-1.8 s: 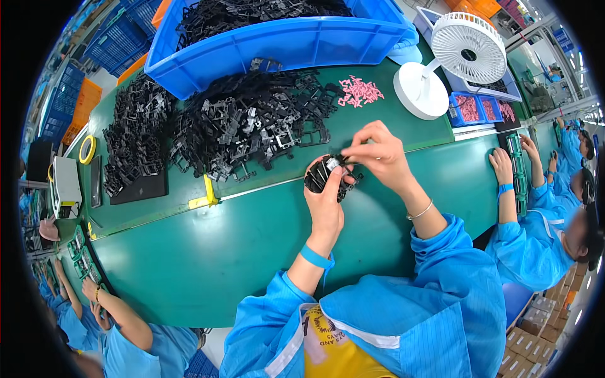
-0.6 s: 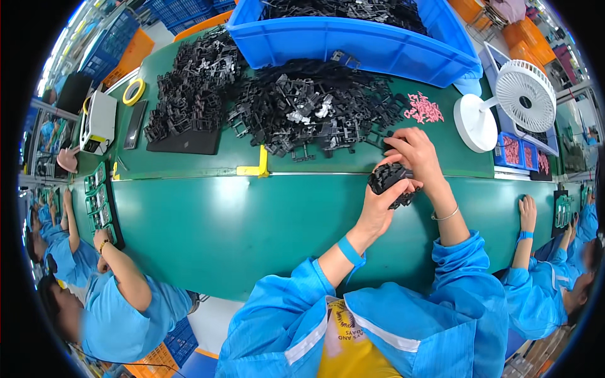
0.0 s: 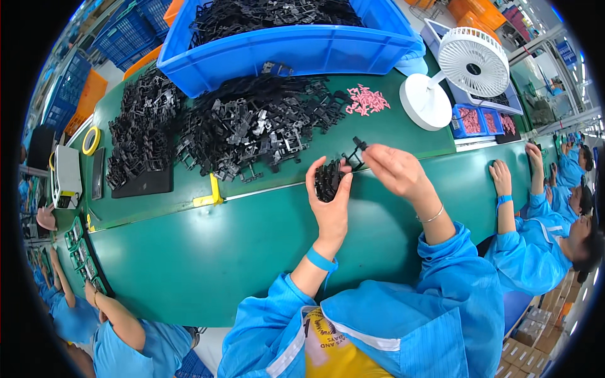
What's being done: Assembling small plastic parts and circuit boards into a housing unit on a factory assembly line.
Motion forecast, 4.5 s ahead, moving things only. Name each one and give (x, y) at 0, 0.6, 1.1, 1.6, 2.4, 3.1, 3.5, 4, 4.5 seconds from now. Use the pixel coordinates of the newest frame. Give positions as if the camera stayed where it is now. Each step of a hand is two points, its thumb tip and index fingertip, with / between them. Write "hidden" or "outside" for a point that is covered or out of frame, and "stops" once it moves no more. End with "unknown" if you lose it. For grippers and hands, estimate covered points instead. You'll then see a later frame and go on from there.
large bunch of black plastic brackets: (328, 180) (338, 181) (336, 183) (339, 178) (351, 180) (212, 344) (216, 333) (275, 295) (254, 308)
black tray of four green housings: (80, 257) (80, 257) (80, 257) (80, 257) (80, 257) (140, 313) (210, 292) (338, 254) (338, 254)
black plastic bracket: (354, 154) (358, 181) (353, 182) hidden hidden hidden hidden hidden hidden
small pink plastic piece: hidden (365, 112) (365, 151) hidden hidden hidden hidden hidden hidden
left hand: (350, 176)/(325, 159) (350, 177)/(336, 160) (349, 178)/(337, 162) (355, 179)/(340, 164) (361, 182)/(349, 162) (209, 345)/(195, 338) (215, 332)/(197, 321) (286, 294)/(266, 273) (263, 303)/(242, 289)
right hand: (376, 166)/(369, 157) (370, 114)/(373, 113) (372, 145)/(375, 143) (370, 170)/(364, 161) (374, 156)/(371, 149) (170, 279)/(184, 268) (280, 253)/(285, 246) (404, 217)/(409, 205) (305, 287)/(297, 281)

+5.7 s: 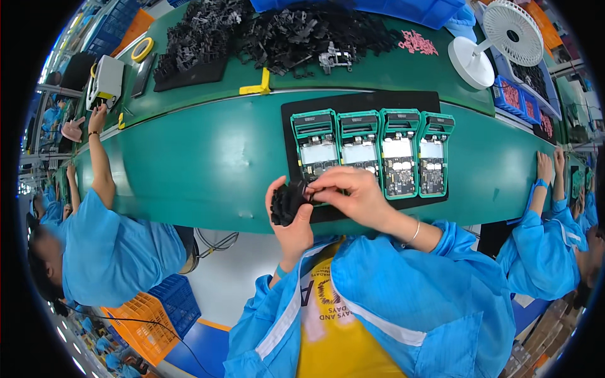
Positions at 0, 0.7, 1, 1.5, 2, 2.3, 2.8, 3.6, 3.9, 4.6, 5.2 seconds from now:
large bunch of black plastic brackets: (288, 202) (285, 196) (286, 192) (247, 357) (235, 360) (230, 361) (291, 169) (323, 168) (319, 163) (303, 163) (315, 156)
black plastic bracket: (306, 192) (360, 188) stops
black plastic bracket: (335, 59) (335, 59) (335, 59) (335, 59) (329, 55) (348, 46) (399, 183) stops
left hand: (307, 200)/(279, 180) (296, 195)/(277, 175) (296, 192)/(280, 168) outside outside outside (282, 173)/(289, 150) (340, 170)/(321, 143) (335, 164)/(311, 141) (320, 162)/(298, 142) (334, 154)/(309, 135)
right hand: (319, 198)/(313, 188) (375, 191)/(370, 188) (376, 193)/(369, 190) (371, 172)/(369, 167) (343, 64)/(337, 59) (363, 53)/(353, 39) (403, 189)/(403, 181) (386, 174)/(387, 159) (356, 162)/(351, 150) (327, 55)/(318, 45) (353, 162)/(357, 151)

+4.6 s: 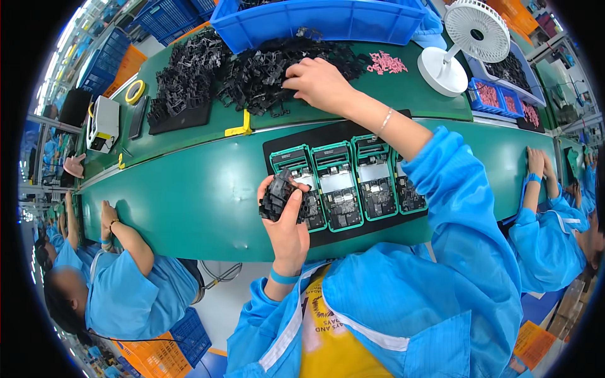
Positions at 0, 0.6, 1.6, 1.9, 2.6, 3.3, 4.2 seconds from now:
large bunch of black plastic brackets: (283, 197) (293, 190) (252, 225) (253, 224) (379, 182) (185, 118) (180, 99)
black tray of four green housings: (348, 184) (348, 184) (348, 184) (355, 176) (440, 167) (532, 173) (532, 173)
black plastic bracket: hidden (314, 176) (412, 196) (412, 194) hidden hidden hidden
left hand: (298, 194)/(277, 178) (308, 186)/(286, 171) (260, 221)/(248, 205) (261, 220)/(251, 204) (388, 187)/(380, 167) (181, 147)/(174, 149) (189, 143)/(182, 138)
right hand: (298, 91)/(288, 83) (326, 192)/(329, 181) (413, 201)/(415, 199) (415, 202)/(418, 196) (451, 178)/(451, 161) (187, 125)/(185, 114) (178, 112)/(172, 98)

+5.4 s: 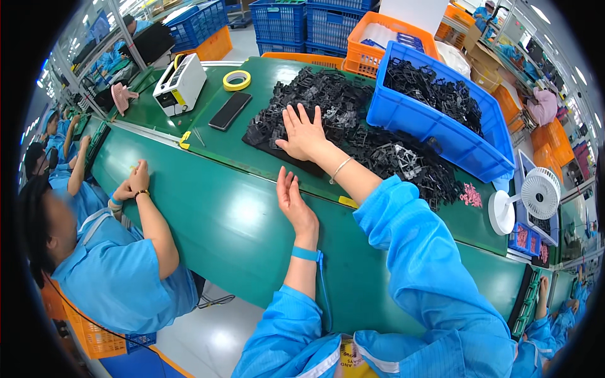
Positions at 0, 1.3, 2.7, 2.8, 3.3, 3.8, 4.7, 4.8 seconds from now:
small pink plastic piece: hidden hidden hidden (463, 203) (448, 216) hidden hidden hidden
left hand: (292, 181)/(283, 168) (423, 242)/(428, 237) (433, 224)/(434, 218) (434, 224)/(433, 216) (434, 228)/(431, 219) stops
right hand: (280, 141)/(286, 112) (442, 211)/(446, 196) (466, 210)/(467, 209) (465, 207)/(466, 206) (450, 217)/(455, 216) (446, 223)/(449, 219) stops

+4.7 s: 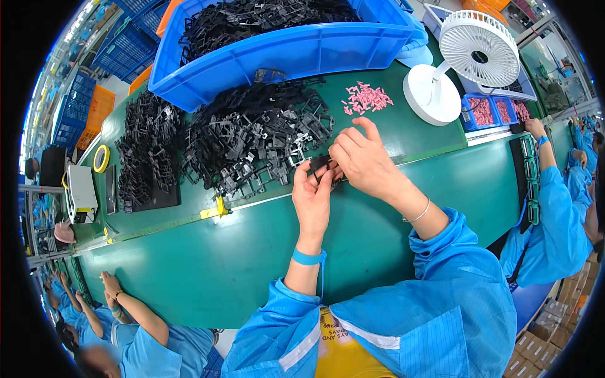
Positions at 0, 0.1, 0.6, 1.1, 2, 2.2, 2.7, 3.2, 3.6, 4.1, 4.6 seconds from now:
small stack of black plastic brackets: (322, 167) (322, 168) (317, 167) (320, 166) (303, 168) (311, 166) (310, 167) (309, 168) (309, 168) (308, 169) (323, 166)
black plastic bracket: hidden hidden hidden hidden (324, 155) (335, 164) (334, 164) (332, 163) (330, 162) (328, 161) hidden
small pink plastic piece: hidden hidden hidden hidden hidden hidden (363, 122) (362, 121) (336, 154) hidden hidden
left hand: (330, 172)/(320, 159) (330, 172)/(320, 160) (326, 171)/(316, 160) (328, 171)/(319, 160) (312, 168)/(305, 154) (320, 169)/(316, 155) (323, 169)/(317, 155) unknown
right hand: (339, 161)/(341, 156) (340, 161)/(342, 157) (332, 161)/(329, 152) (332, 161)/(326, 154) (334, 182)/(326, 169) (367, 117)/(367, 114) (374, 115)/(375, 114) (368, 123)/(369, 121) (347, 153)/(346, 151) (340, 157)/(339, 148) (336, 157)/(335, 151)

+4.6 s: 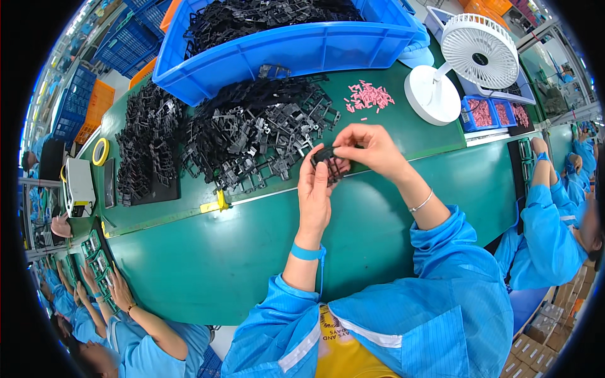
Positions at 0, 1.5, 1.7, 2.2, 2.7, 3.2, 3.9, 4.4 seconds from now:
small pink plastic piece: hidden hidden (364, 114) (342, 150) hidden hidden hidden hidden
right hand: (338, 153)/(338, 147) (370, 125)/(370, 120) (369, 118)/(370, 116) (352, 149)/(351, 146) (343, 156)/(337, 144) (346, 156)/(340, 150) (346, 158)/(338, 152) (328, 124)/(329, 106)

